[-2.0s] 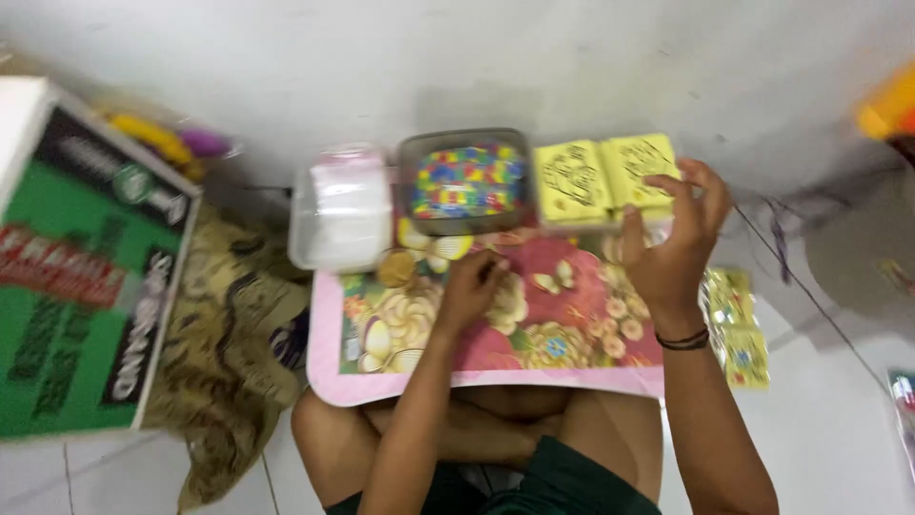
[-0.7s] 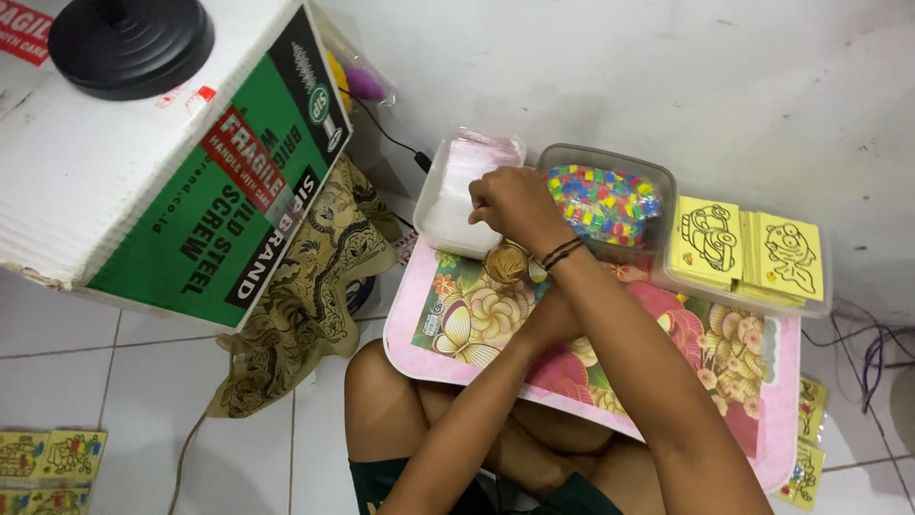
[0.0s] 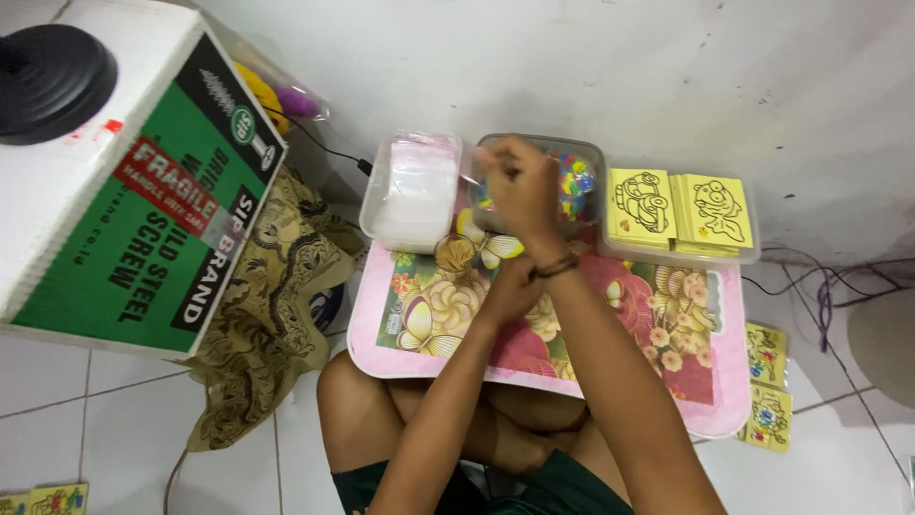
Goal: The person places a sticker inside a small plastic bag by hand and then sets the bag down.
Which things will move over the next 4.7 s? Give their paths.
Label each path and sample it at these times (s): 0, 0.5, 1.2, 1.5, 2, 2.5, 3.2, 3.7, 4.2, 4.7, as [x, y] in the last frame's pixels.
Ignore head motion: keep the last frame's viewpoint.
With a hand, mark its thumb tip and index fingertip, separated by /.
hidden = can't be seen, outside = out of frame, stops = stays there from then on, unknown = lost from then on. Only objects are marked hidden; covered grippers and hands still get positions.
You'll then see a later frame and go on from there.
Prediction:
small clear plastic bag: [483, 179] [583, 258] [557, 298] [562, 294] [557, 290] [568, 261] [568, 251] [568, 251] [566, 252] [561, 269]
yellow fish sticker card: [716, 210] [716, 210] [716, 210] [716, 210] [716, 210] [716, 210] [716, 210] [711, 206] [729, 200] [648, 247]
left hand: [543, 279]/[553, 273] [515, 247]/[558, 269] [559, 274]/[554, 275] [556, 271]/[558, 278] [556, 265]/[556, 275] [559, 266]/[557, 272] [562, 269]/[555, 274] [562, 269]/[553, 275] [560, 271]/[551, 277] [564, 279]/[554, 279]
right hand: [476, 155]/[482, 161] [643, 254]/[633, 273] [569, 292]/[564, 289] [575, 274]/[573, 273] [575, 280]/[578, 280] [586, 267]/[588, 260] [658, 230]/[680, 223] [684, 232]/[705, 221] [786, 234]/[766, 224] [697, 249]/[714, 225]

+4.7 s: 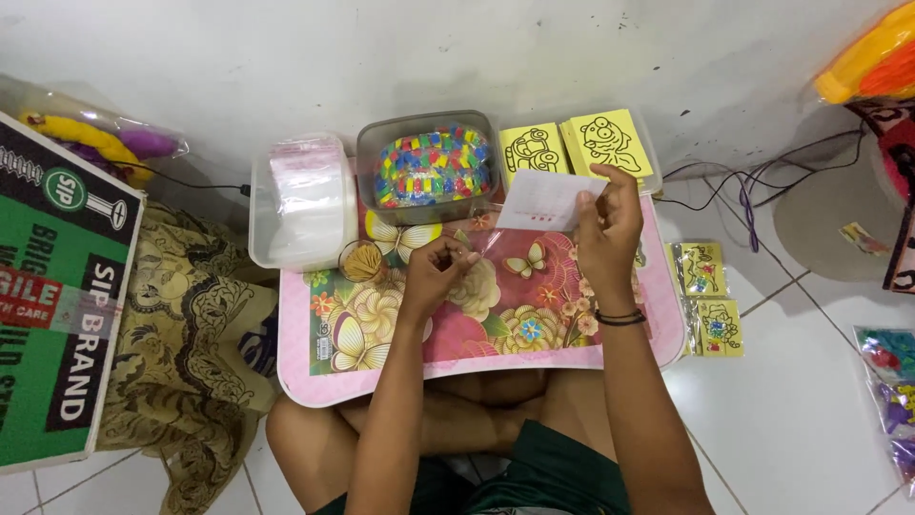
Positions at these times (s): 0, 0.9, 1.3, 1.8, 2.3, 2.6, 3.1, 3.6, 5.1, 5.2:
small clear plastic bag: [473, 246] [478, 277] [477, 280] [477, 280] [478, 281] [477, 281] [476, 286] [486, 278] [511, 263] [508, 263]
yellow fish sticker card: [550, 202] [521, 226] [534, 211] [519, 230] [533, 239] [531, 243] [522, 265] [541, 270] [523, 263] [519, 263]
left hand: [478, 256]/[470, 258] [475, 254]/[475, 274] [479, 266]/[476, 267] [480, 271]/[478, 269] [478, 267]/[482, 261] [480, 267]/[485, 259] [477, 268]/[483, 266] [419, 247]/[483, 263] [465, 251]/[475, 245] [468, 252]/[473, 244]
right hand: [591, 194]/[600, 166] [550, 206]/[537, 187] [565, 198]/[560, 178] [545, 210]/[537, 191] [552, 217]/[546, 200] [547, 223]/[539, 204] [533, 250]/[530, 218] [555, 276]/[547, 263] [538, 260]/[572, 224] [538, 259]/[561, 232]

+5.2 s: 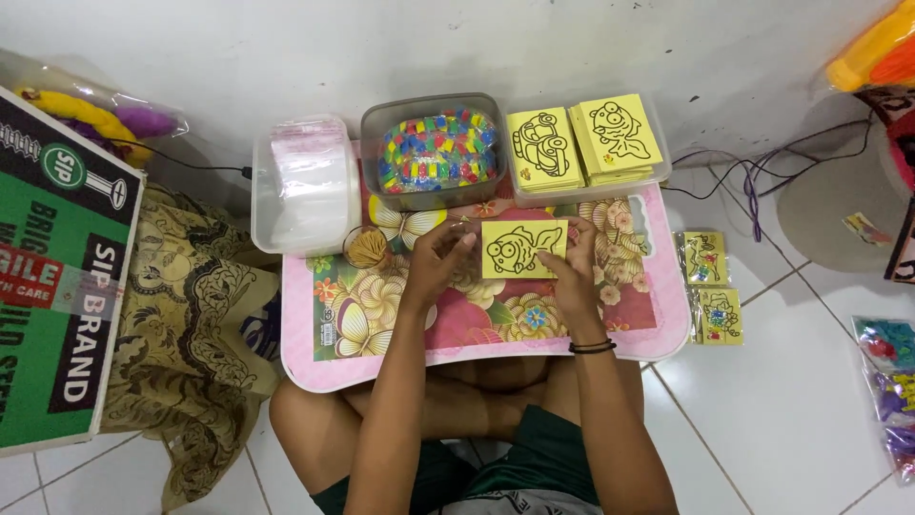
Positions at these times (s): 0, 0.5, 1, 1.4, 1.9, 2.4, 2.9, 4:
yellow fish sticker card: [523, 249] [506, 246] [492, 251] [503, 237] [502, 235] [494, 236] [493, 236] [482, 234]
right hand: [543, 245]/[567, 217] [539, 238]/[548, 227] [522, 254]/[532, 236] [538, 244]/[548, 237] [536, 243]/[546, 237] [529, 244]/[539, 238] [531, 244]/[537, 239] [550, 239]/[538, 242]

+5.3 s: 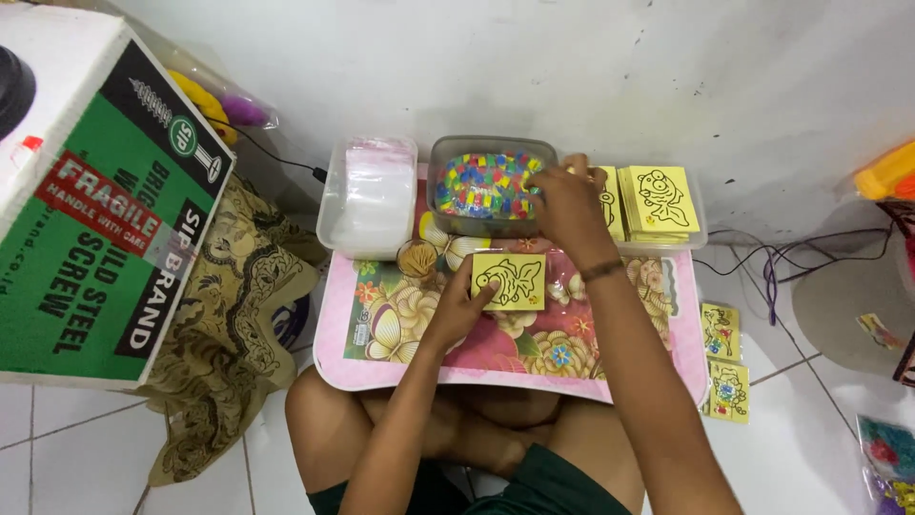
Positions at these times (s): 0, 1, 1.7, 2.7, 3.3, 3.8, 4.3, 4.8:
small clear plastic bag: [526, 282] [526, 285] [527, 294] [524, 309] [530, 309] [530, 306] [521, 280] [525, 278]
yellow fish sticker card: [509, 282] [505, 283] [506, 291] [511, 304] [517, 305] [516, 302] [507, 279] [510, 279]
strip of colorful small packets: hidden [607, 282] [565, 293] [516, 297] [515, 294] [507, 290] [497, 270] [500, 268]
left hand: [496, 286]/[496, 259] [494, 286]/[492, 261] [492, 291]/[491, 262] [497, 296]/[500, 270] [490, 290]/[501, 278] [488, 288]/[500, 267] [480, 273]/[489, 254] [474, 282]/[479, 266]
right hand: [532, 199]/[528, 192] [614, 285]/[599, 269] [581, 299]/[578, 276] [531, 307]/[540, 298] [524, 298]/[533, 288] [528, 290]/[539, 284] [590, 247]/[608, 231] [410, 288]/[409, 278]

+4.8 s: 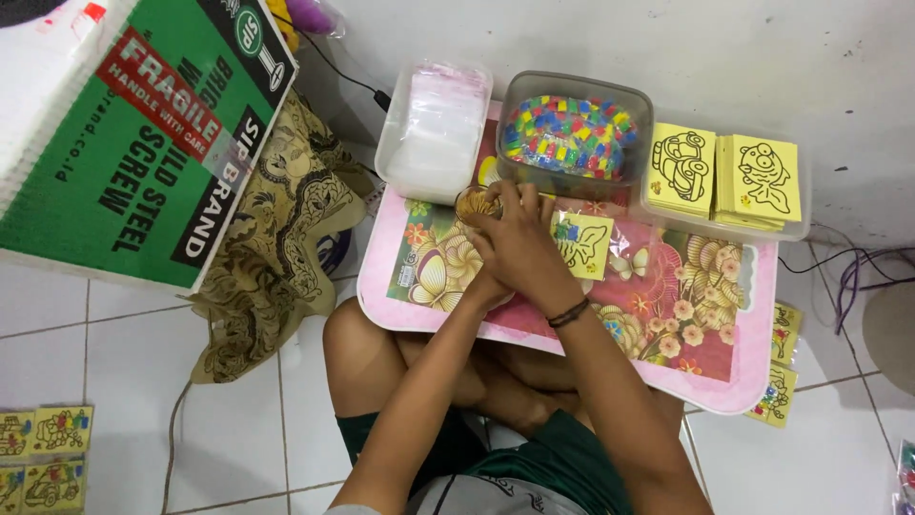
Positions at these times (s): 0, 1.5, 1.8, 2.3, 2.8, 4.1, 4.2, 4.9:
small clear plastic bag: [592, 248] [589, 257] [591, 260] [588, 260] [587, 258] [591, 260] [585, 259] [618, 256]
yellow fish sticker card: [575, 245] [570, 253] [567, 254] [569, 255] [568, 253] [573, 255] [567, 254] [605, 258]
strip of colorful small packets: [566, 232] [563, 240] [563, 241] [566, 241] [559, 239] [564, 242] [559, 241] [595, 254]
wooden toothpick: hidden [681, 233] [662, 266] [604, 260] hidden hidden hidden hidden
left hand: [535, 242]/[543, 225] [548, 238]/[560, 219] [541, 235]/[553, 219] [535, 235]/[544, 217] [556, 250]/[552, 227] [556, 248]/[555, 227] [556, 247]/[554, 227] [570, 267]/[576, 253]
right hand: [472, 237]/[472, 226] [704, 244]/[707, 240] [688, 272]/[690, 271] [606, 266]/[609, 253] [614, 258]/[603, 257] [677, 275]/[595, 262] [652, 275]/[609, 268] [653, 267]/[697, 253]

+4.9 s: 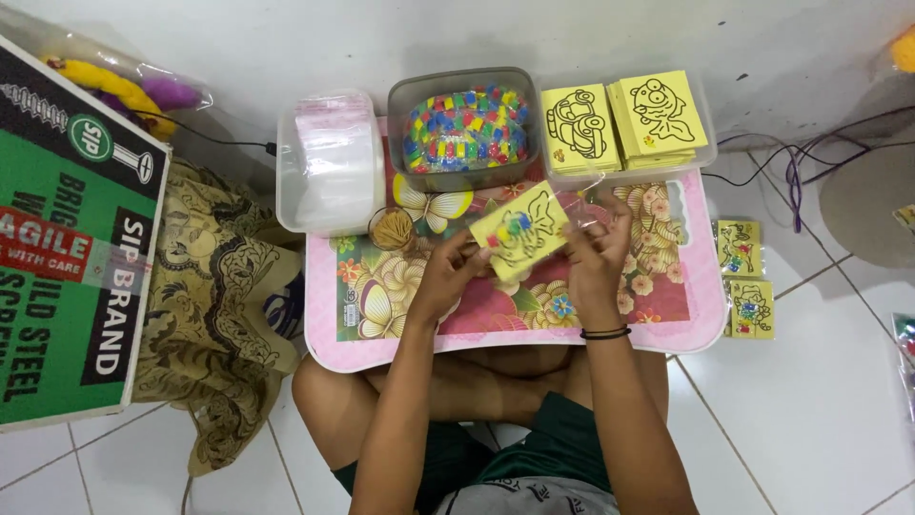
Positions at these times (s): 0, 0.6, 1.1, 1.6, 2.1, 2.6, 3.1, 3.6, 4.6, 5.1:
small clear plastic bag: [532, 225] [519, 262] [513, 262] [509, 267] [517, 266] [513, 261] [513, 256] [510, 254] [518, 247] [550, 231]
yellow fish sticker card: [520, 230] [522, 272] [514, 271] [509, 270] [518, 266] [515, 261] [515, 256] [510, 254] [519, 247] [550, 231]
strip of colorful small packets: [510, 229] [519, 284] [509, 283] [504, 281] [515, 279] [510, 274] [512, 269] [507, 267] [519, 260] [545, 243]
left hand: [490, 249]/[495, 233] [484, 244]/[467, 210] [484, 244]/[490, 224] [481, 241]/[487, 228] [479, 236]/[478, 225] [481, 236]/[476, 212] stops
right hand: [565, 225]/[604, 199] [539, 232]/[568, 200] [538, 237]/[539, 221] [537, 237]/[542, 237] [540, 231]/[542, 232] [541, 237]/[550, 211] [536, 234]/[552, 204] [531, 247]/[543, 209] [540, 236]/[546, 220] [570, 222]/[578, 217]

